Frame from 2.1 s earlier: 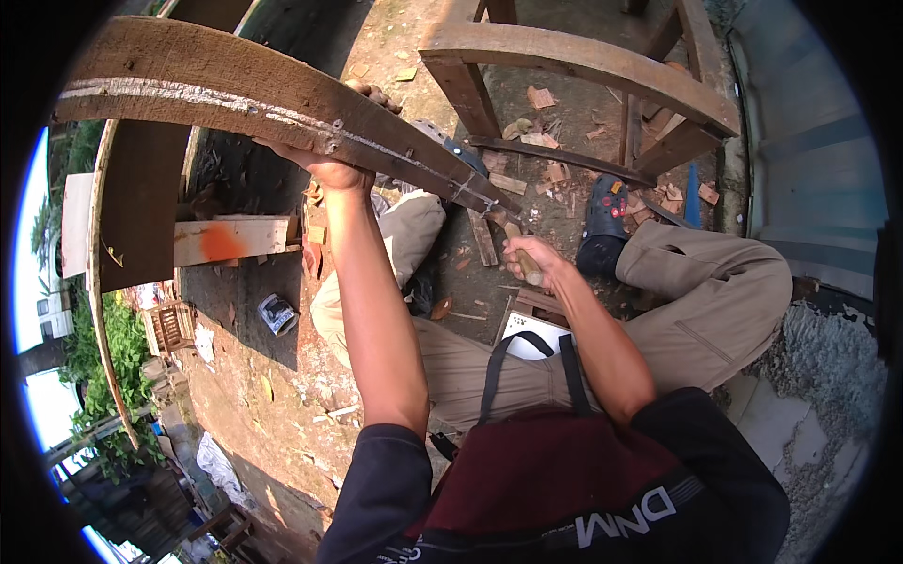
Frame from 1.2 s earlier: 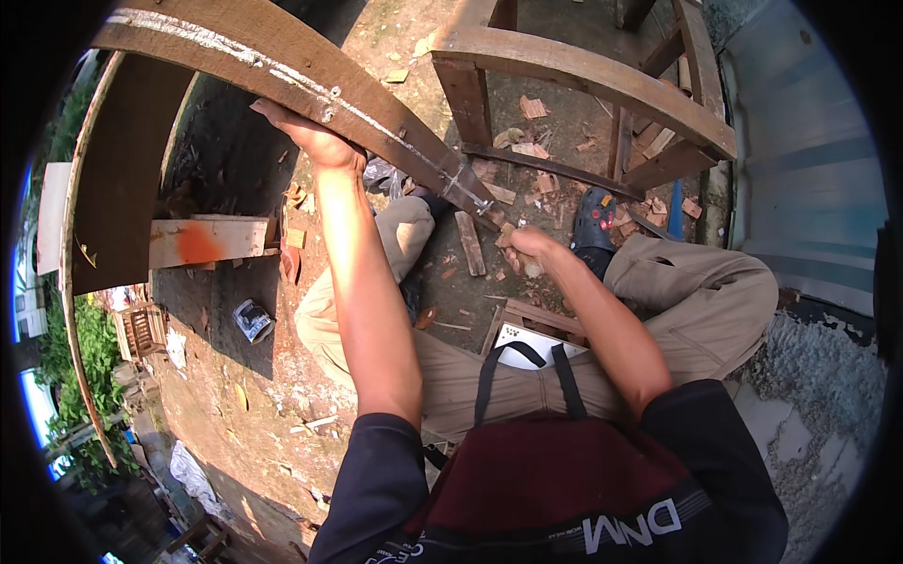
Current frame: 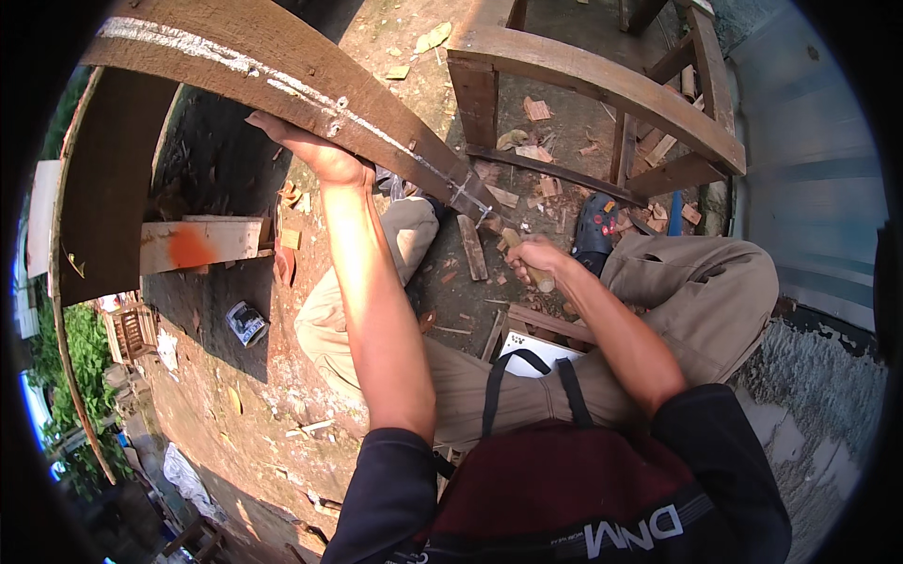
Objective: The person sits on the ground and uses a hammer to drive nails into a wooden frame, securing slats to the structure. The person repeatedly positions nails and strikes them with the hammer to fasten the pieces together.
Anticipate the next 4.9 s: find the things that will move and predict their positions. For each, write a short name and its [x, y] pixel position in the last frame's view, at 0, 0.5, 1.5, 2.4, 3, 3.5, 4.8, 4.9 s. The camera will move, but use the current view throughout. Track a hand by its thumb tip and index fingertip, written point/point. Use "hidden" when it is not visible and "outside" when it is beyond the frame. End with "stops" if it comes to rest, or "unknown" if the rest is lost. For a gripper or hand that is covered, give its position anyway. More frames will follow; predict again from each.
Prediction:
long wooden beam with white stripe: [343, 103] [290, 124] [279, 160] [277, 183] [275, 175] [286, 162] [444, 88] [446, 98]
claw hammer with wooden handle: [516, 245] [513, 241] [498, 235] [499, 249] [497, 246] [521, 230] [532, 239] [532, 241]
left hand: [239, 142]/[301, 66] [211, 161]/[248, 100] [206, 209]/[221, 149] [207, 236]/[214, 172] [204, 228]/[217, 164] [205, 213]/[238, 131] [339, 77]/[404, 29] [330, 88]/[397, 33]
right hand: [506, 257]/[510, 256] [504, 260]/[505, 251] [503, 218]/[485, 251] [504, 232]/[490, 265] [504, 228]/[486, 259] [518, 223]/[512, 246] [519, 243]/[521, 251] [522, 247]/[523, 254]

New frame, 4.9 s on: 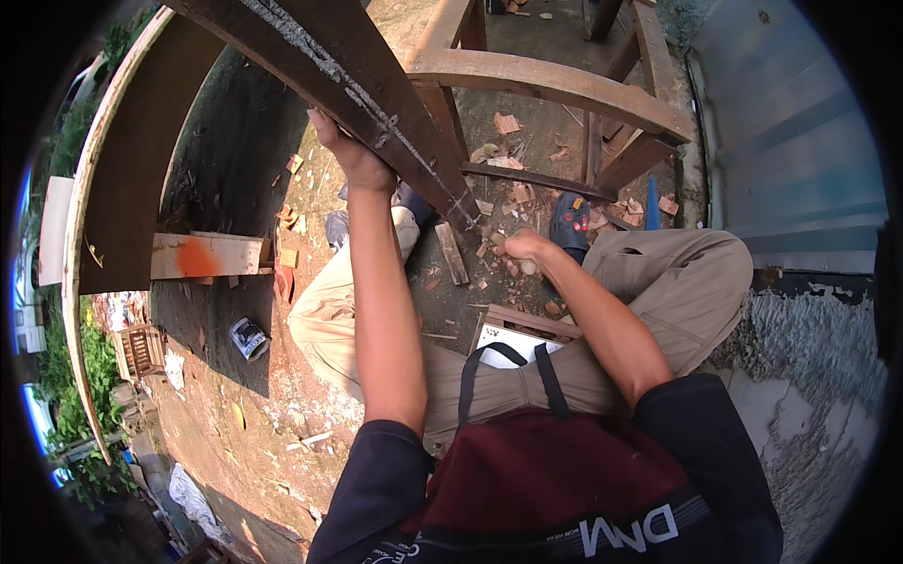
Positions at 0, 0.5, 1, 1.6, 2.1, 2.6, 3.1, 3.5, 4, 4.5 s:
long wooden beam with white stripe: [384, 113] [370, 122] [302, 124] [329, 128] [345, 113] [285, 144] [282, 165] [293, 154] [410, 114] [341, 117]
claw hammer with wooden handle: [504, 244] [501, 254] [488, 255] [496, 239] [505, 244] [509, 241] [506, 223] [466, 234] [513, 239] [482, 218]
left hand: [294, 114]/[347, 68] [277, 126]/[353, 83] [235, 141]/[299, 97] [250, 137]/[277, 93] [268, 111]/[306, 71] [225, 175]/[274, 117] [224, 193]/[256, 141] [232, 180]/[257, 129] [334, 133]/[387, 84] [266, 127]/[303, 79]
right hand: [495, 251]/[496, 257] [495, 270]/[495, 265] [482, 263]/[483, 268] [488, 256]/[488, 255] [507, 261]/[505, 234] [511, 249]/[514, 235] [499, 232]/[509, 225] [459, 250]/[459, 243] [508, 241]/[512, 242] [482, 241]/[472, 219]

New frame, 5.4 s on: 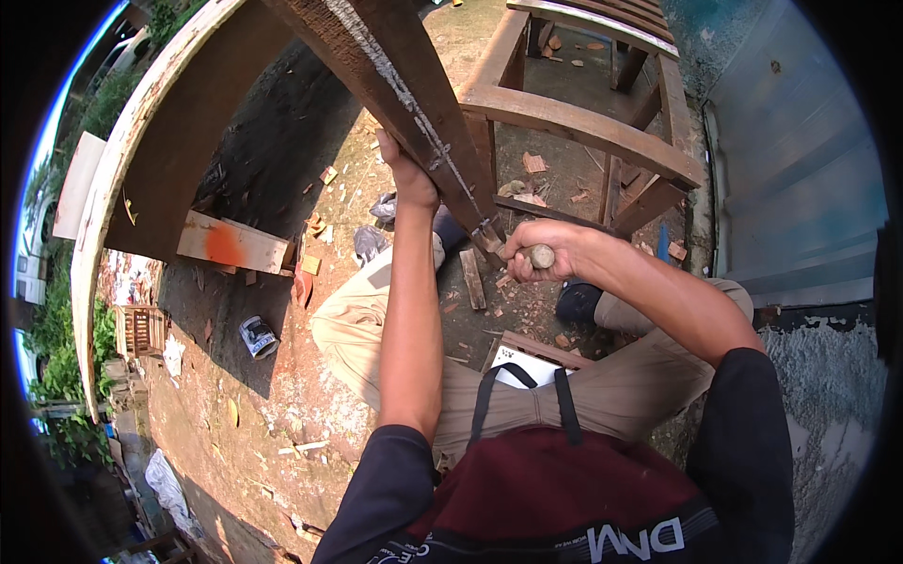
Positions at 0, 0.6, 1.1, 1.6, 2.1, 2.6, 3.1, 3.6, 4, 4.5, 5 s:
long wooden beam with white stripe: [435, 138] [421, 134] [391, 138] [399, 126] [408, 115] [436, 125] [484, 121] [445, 112] [458, 118] [444, 126] [393, 137]
claw hammer with wooden handle: [519, 252] [524, 244] [518, 234] [495, 220] [498, 230] [515, 229] [557, 236] [516, 229] [549, 236] [543, 223] [536, 245]
left hand: [371, 132]/[418, 97] [365, 136]/[419, 107] [325, 135]/[360, 99] [333, 113]/[368, 82] [344, 102]/[383, 74] [371, 111]/[428, 87] [427, 95]/[475, 76] [381, 94]/[439, 76] [397, 96]/[450, 74] [377, 104]/[432, 84] [322, 132]/[356, 96]
right hand: [501, 252]/[507, 255] [519, 244]/[519, 247] [512, 261]/[525, 245] [493, 240]/[500, 212] [488, 237]/[496, 228] [516, 233]/[524, 255] [556, 240]/[545, 261] [509, 234]/[513, 237] [537, 211]/[554, 250] [546, 199]/[540, 237] [535, 230]/[530, 261]

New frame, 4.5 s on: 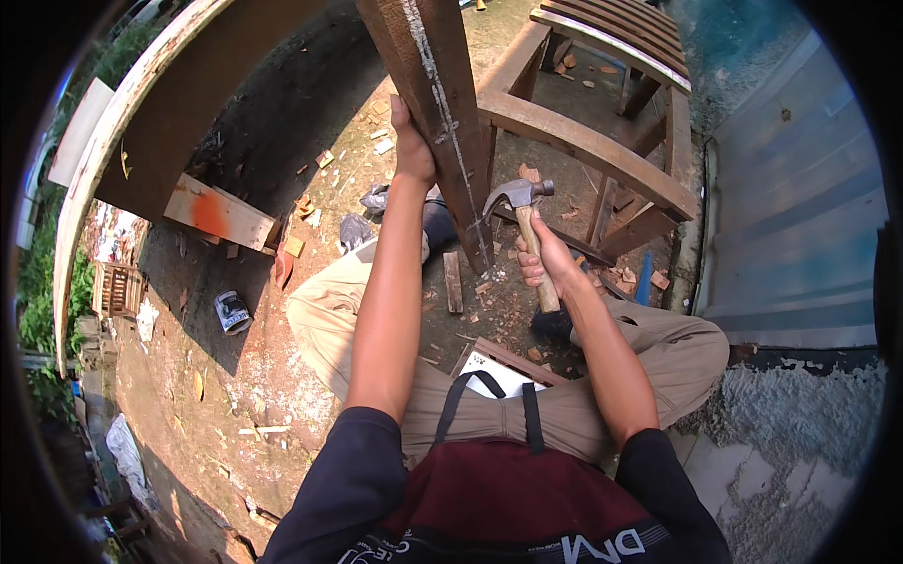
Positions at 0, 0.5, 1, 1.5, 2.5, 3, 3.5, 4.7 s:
long wooden beam with white stripe: [446, 124] [393, 129] [367, 122] [343, 100] [427, 102] [471, 87] [441, 96] [479, 92]
claw hammer with wooden handle: [531, 234] [520, 255] [517, 280] [518, 281] [508, 224] [523, 208] [505, 259] [565, 196]
left hand: [384, 92]/[441, 81] [324, 113]/[364, 83] [320, 131]/[349, 108] [372, 98]/[354, 117] [434, 87]/[422, 78] [491, 67]/[476, 63] [453, 67]/[443, 64] [480, 81]/[471, 92]
right hand: [536, 210]/[525, 247] [521, 240]/[511, 271] [515, 257]/[510, 284] [514, 255]/[510, 281] [500, 227]/[501, 226] [516, 212]/[518, 215] [505, 267]/[520, 272] [556, 218]/[569, 211]

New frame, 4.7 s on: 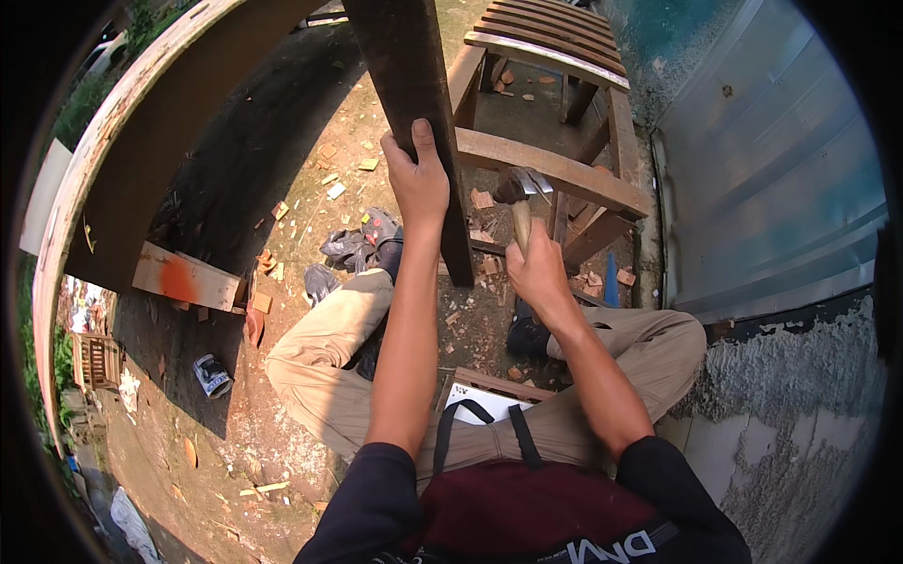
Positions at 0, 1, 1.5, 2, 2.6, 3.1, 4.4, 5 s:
long wooden beam with white stripe: [423, 130] [410, 141] [412, 155] [421, 154] [420, 154] [373, 161] [309, 227] [391, 231]
claw hammer with wooden handle: [521, 219] [495, 206] [498, 233] [508, 236] [498, 270] [478, 308] [517, 322] [505, 341]
left hand: [424, 119]/[416, 129] [409, 137]/[401, 137] [380, 154]/[405, 136] [371, 128]/[414, 122] [371, 115]/[418, 118] [335, 131]/[382, 134] [274, 193]/[310, 198] [379, 238]/[407, 232]
right hand: [514, 242]/[526, 232] [493, 236]/[507, 212] [502, 255]/[512, 242] [503, 260]/[506, 252] [498, 279]/[498, 275] [472, 325]/[470, 320] [508, 338]/[515, 332] [491, 361]/[494, 348]

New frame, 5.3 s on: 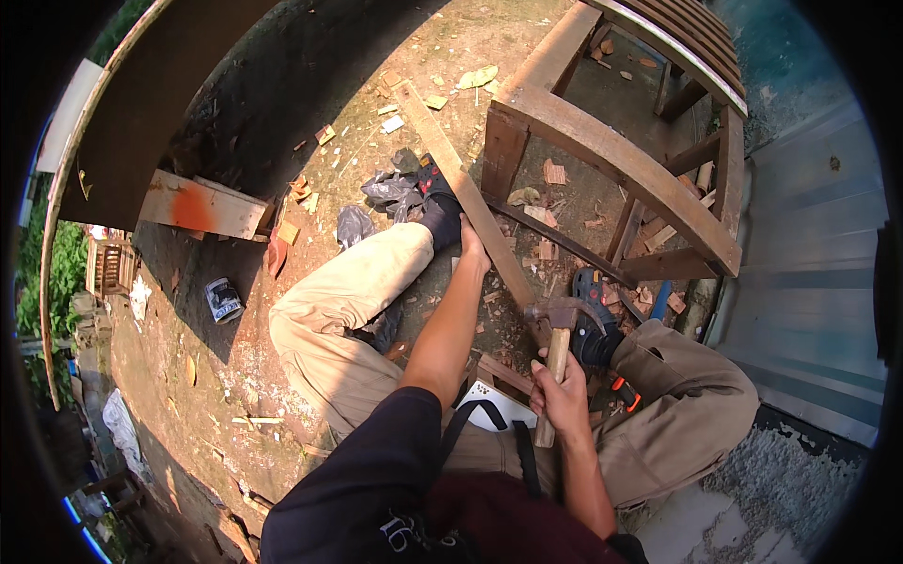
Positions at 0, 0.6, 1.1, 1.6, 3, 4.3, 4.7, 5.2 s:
long wooden beam with white stripe: [471, 200] [480, 218] [473, 220] [495, 243] [493, 252] [531, 297] stops
claw hammer with wooden handle: [557, 352] [554, 353] [557, 367] [553, 357] [552, 334] [523, 341] [587, 347] [552, 352]
left hand: [457, 211]/[491, 216] [490, 216]/[483, 232] [481, 223]/[473, 235] [493, 255]/[486, 250] [504, 284]/[499, 257] [530, 314]/[537, 326] [587, 326]/[592, 337] [526, 305]/[533, 307]
right hand: [535, 366]/[541, 352] [531, 367]/[538, 353] [536, 381]/[543, 367] [546, 373]/[553, 358] [545, 342]/[544, 345] [526, 341]/[524, 344] [582, 369]/[585, 362] [564, 377]/[568, 368]

